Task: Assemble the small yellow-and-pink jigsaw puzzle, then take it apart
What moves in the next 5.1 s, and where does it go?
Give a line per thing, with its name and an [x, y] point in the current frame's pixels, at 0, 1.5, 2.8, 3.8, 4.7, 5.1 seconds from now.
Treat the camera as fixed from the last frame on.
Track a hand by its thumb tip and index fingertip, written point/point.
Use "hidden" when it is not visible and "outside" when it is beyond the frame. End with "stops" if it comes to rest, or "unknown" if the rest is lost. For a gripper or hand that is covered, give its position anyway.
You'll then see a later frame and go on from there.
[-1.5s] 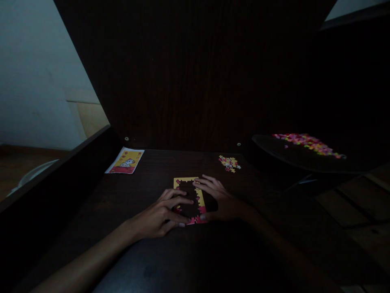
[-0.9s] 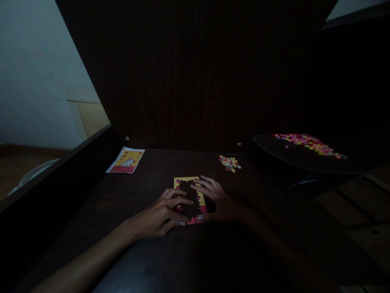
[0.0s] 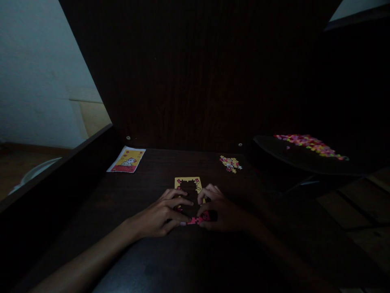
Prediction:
left hand: [183, 224]/[194, 226] [183, 210]/[193, 205] [179, 224]/[177, 176] [178, 221]/[176, 175] stops

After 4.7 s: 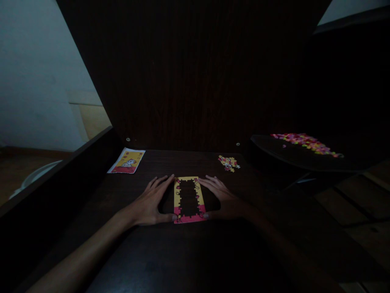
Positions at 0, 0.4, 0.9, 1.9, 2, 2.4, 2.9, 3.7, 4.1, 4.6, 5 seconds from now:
bunch of loose jigsaw pieces: [226, 162] [226, 162] [226, 162] [230, 160] [229, 160] [222, 161] [204, 161] [207, 163] [204, 164] [192, 161] [190, 160]
bunch of loose jigsaw pieces: [233, 165] [233, 165] [233, 165] [233, 165] [233, 165] [233, 165] [233, 165] [233, 165] [233, 165] [224, 162] [212, 161]
left hand: [177, 218]/[175, 175] [177, 217]/[174, 175] [177, 215]/[174, 174] [166, 186]/[172, 173] [166, 186]/[172, 173] [168, 188]/[173, 175] [170, 175]/[171, 164] [208, 165]/[211, 157] [207, 166]/[211, 160] [195, 162]/[197, 155] [191, 163]/[193, 156]
right hand: [204, 221]/[197, 181] [204, 220]/[197, 180] [203, 218]/[197, 180] [214, 166]/[218, 157] [213, 164]/[217, 156] [209, 163]/[214, 157] [196, 161]/[197, 153] [213, 172]/[213, 160] [218, 177]/[213, 167] [216, 167]/[221, 157] [203, 169]/[203, 158]

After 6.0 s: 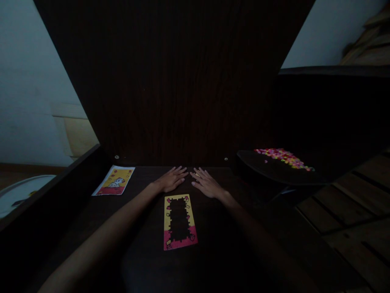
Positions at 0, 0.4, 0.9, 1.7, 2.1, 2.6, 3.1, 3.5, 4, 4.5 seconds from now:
bunch of loose jigsaw pieces: [170, 185] [162, 192] [149, 201] [145, 207] [148, 210] [145, 209] stops
bunch of loose jigsaw pieces: [197, 176] [201, 181] [207, 195] [209, 200] stops
left hand: [185, 180]/[190, 173] [170, 185]/[175, 176] [150, 208]/[157, 190] [146, 199]/[151, 191] [147, 214]/[153, 203] [134, 203]/[141, 197] [140, 208]/[143, 204] [140, 210]/[143, 201] [142, 209]/[144, 200] [137, 210]/[144, 209]
right hand: [192, 183]/[190, 174] [196, 192]/[194, 180] [203, 204]/[199, 191] [205, 201]/[200, 193] [208, 202]/[203, 195] stops

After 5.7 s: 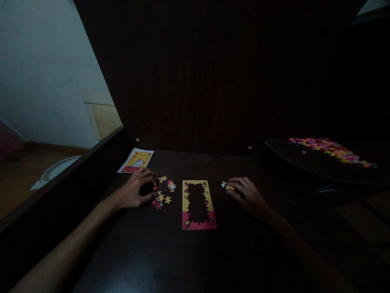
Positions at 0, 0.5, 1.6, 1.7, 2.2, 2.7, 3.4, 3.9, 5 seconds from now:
bunch of loose jigsaw pieces: [229, 186] [229, 186] [229, 186] [229, 186] [229, 186] [229, 186] [229, 186] [229, 186] [234, 192]
left hand: [158, 193]/[156, 188] [159, 181]/[163, 178] [170, 184]/[171, 184] [169, 185]/[171, 183] [165, 187]/[171, 190] [165, 188]/[176, 184] [166, 189]/[172, 185] [159, 196]/[162, 200] [153, 203]/[160, 212]
right hand: [229, 190]/[224, 185] [230, 190]/[224, 185] [229, 190]/[224, 185] [229, 190]/[224, 185] [229, 190]/[224, 184] [229, 190]/[223, 184] [229, 190]/[224, 185] [229, 190]/[223, 184] [239, 189]/[235, 191]

